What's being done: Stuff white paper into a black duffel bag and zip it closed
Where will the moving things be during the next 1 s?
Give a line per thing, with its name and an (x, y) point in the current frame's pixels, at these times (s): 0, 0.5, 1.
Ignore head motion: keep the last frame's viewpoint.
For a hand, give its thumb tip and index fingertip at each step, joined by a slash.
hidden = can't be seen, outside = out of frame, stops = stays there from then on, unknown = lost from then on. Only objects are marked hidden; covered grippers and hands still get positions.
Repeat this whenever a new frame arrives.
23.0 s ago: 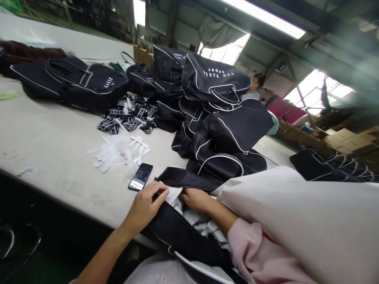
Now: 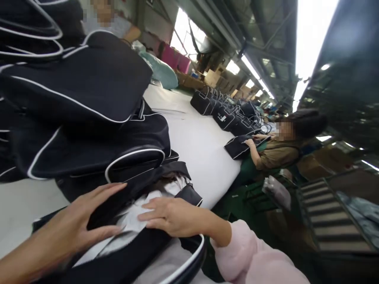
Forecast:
black duffel bag with white piping: (127, 233) (161, 204) (177, 190)
white stuffing paper: (133, 219) (159, 199) hidden
right hand: (148, 221)/(137, 217) (196, 176)/(192, 173) (196, 184)/(194, 187)

